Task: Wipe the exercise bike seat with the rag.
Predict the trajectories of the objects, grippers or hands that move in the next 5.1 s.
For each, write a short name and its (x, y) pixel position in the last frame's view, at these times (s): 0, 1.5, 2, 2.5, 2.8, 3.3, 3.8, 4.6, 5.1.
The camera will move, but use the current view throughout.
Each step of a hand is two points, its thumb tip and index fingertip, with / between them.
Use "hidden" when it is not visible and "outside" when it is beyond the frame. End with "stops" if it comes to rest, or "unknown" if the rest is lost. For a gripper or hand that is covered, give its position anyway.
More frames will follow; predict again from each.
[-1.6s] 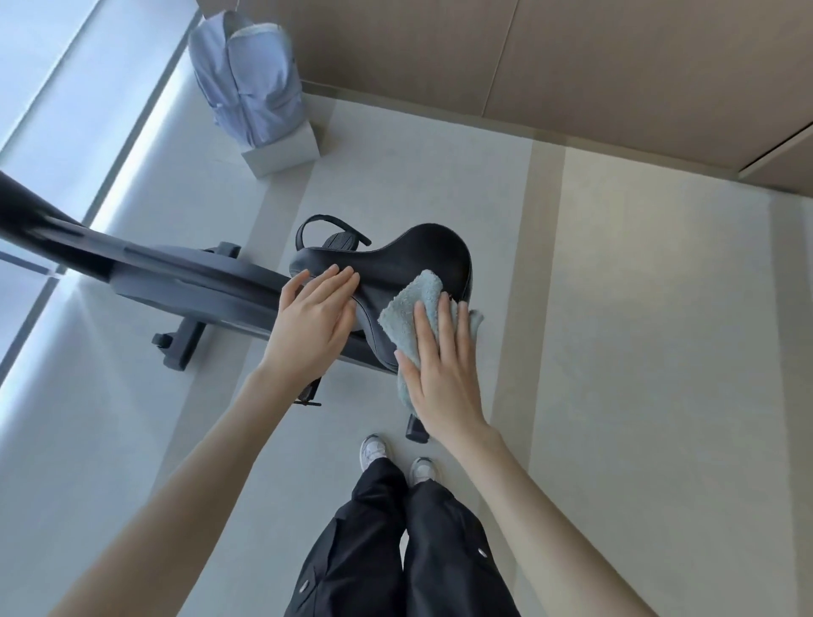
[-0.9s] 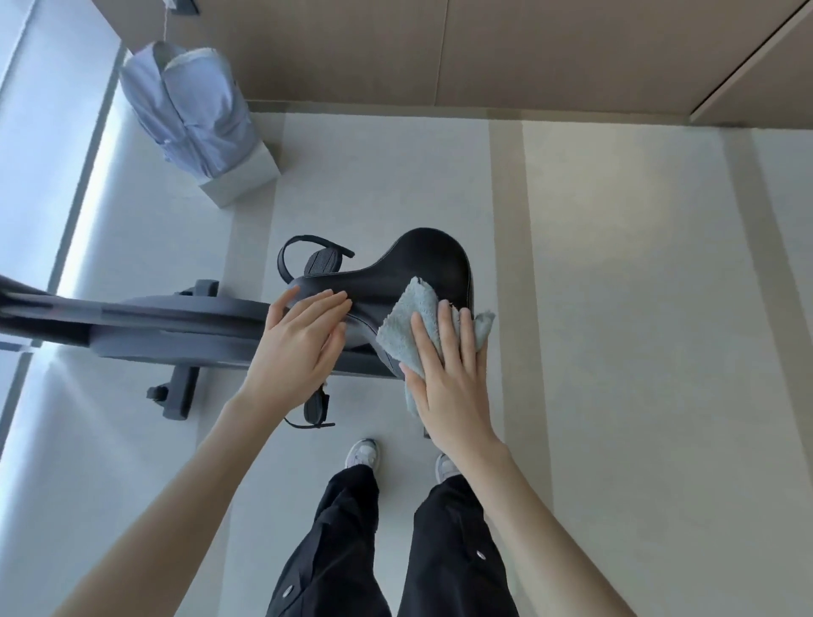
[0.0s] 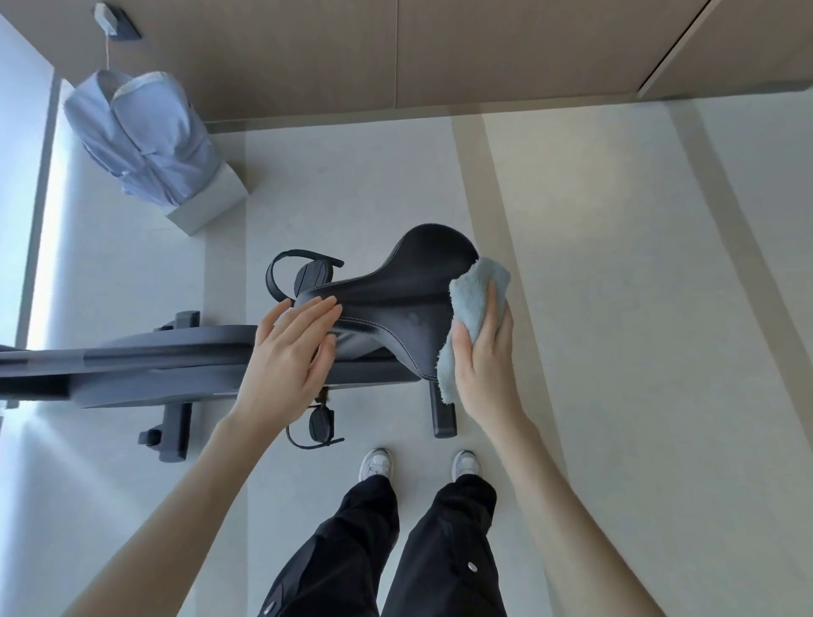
light blue-grey rag: (473, 305) (298, 305) (364, 325) (433, 352) (407, 330) (340, 304) (432, 294) (455, 276) (446, 330)
left hand: (329, 332)/(336, 310) (271, 372)/(262, 337) (310, 420)/(289, 390) (343, 397)/(324, 367) (320, 378)/(303, 346) (314, 357)/(299, 319) (357, 321)/(354, 298) (349, 322)/(349, 306) (291, 339)/(296, 311)
right hand: (458, 321)/(473, 290) (312, 335)/(280, 308) (368, 363)/(372, 353) (459, 389)/(427, 383) (403, 358)/(380, 346) (347, 343)/(315, 310) (419, 308)/(412, 270) (453, 275)/(475, 244) (414, 353)/(444, 313)

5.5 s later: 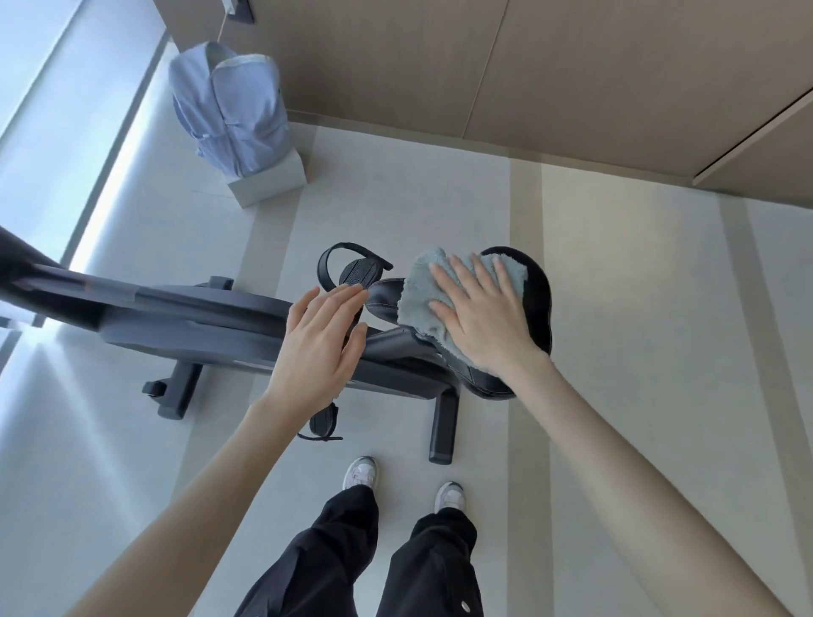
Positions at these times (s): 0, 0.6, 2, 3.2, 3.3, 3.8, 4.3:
light blue-grey rag: (451, 299) (449, 289) (497, 342) (521, 319) (520, 325) (664, 455) outside
left hand: (358, 320)/(364, 295) (350, 326)/(351, 301) (415, 343)/(407, 310) (416, 343)/(409, 314) (415, 345)/(409, 316) (575, 373)/(559, 334) outside
right hand: (434, 301)/(441, 265) (418, 260)/(448, 290) (484, 394)/(486, 328) (508, 326)/(550, 301) (510, 338)/(542, 313) (661, 461)/(672, 440) outside

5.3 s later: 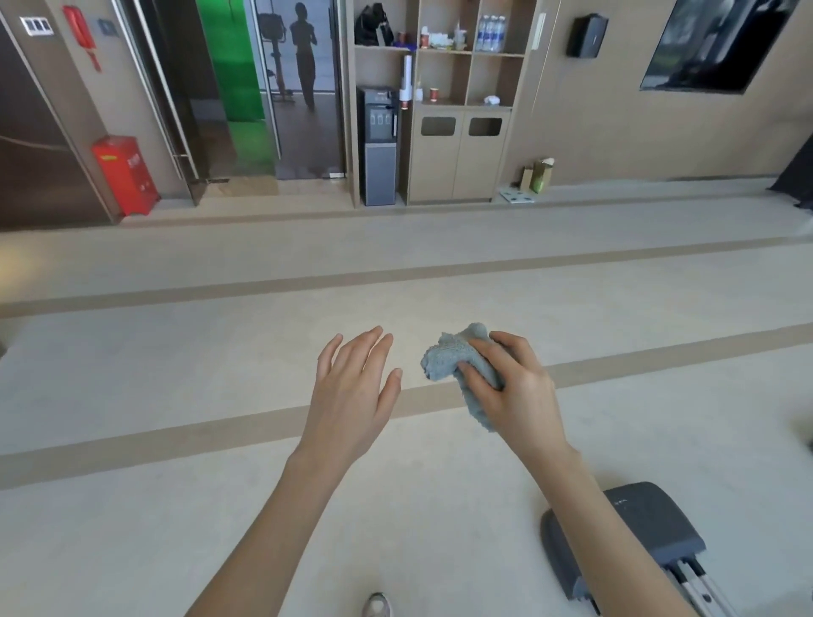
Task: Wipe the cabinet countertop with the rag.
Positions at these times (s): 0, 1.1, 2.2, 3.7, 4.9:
light blue-grey rag: (462, 364) (467, 155) (463, 106) (453, 82) (435, 95)
left hand: (394, 369)/(385, 346) (440, 156)/(434, 156) (448, 110)/(445, 107) (445, 81)/(442, 83) (428, 85)/(424, 87)
right hand: (466, 365)/(467, 347) (467, 154)/(468, 148) (464, 105)/(465, 101) (454, 81)/(454, 79) (434, 95)/(434, 94)

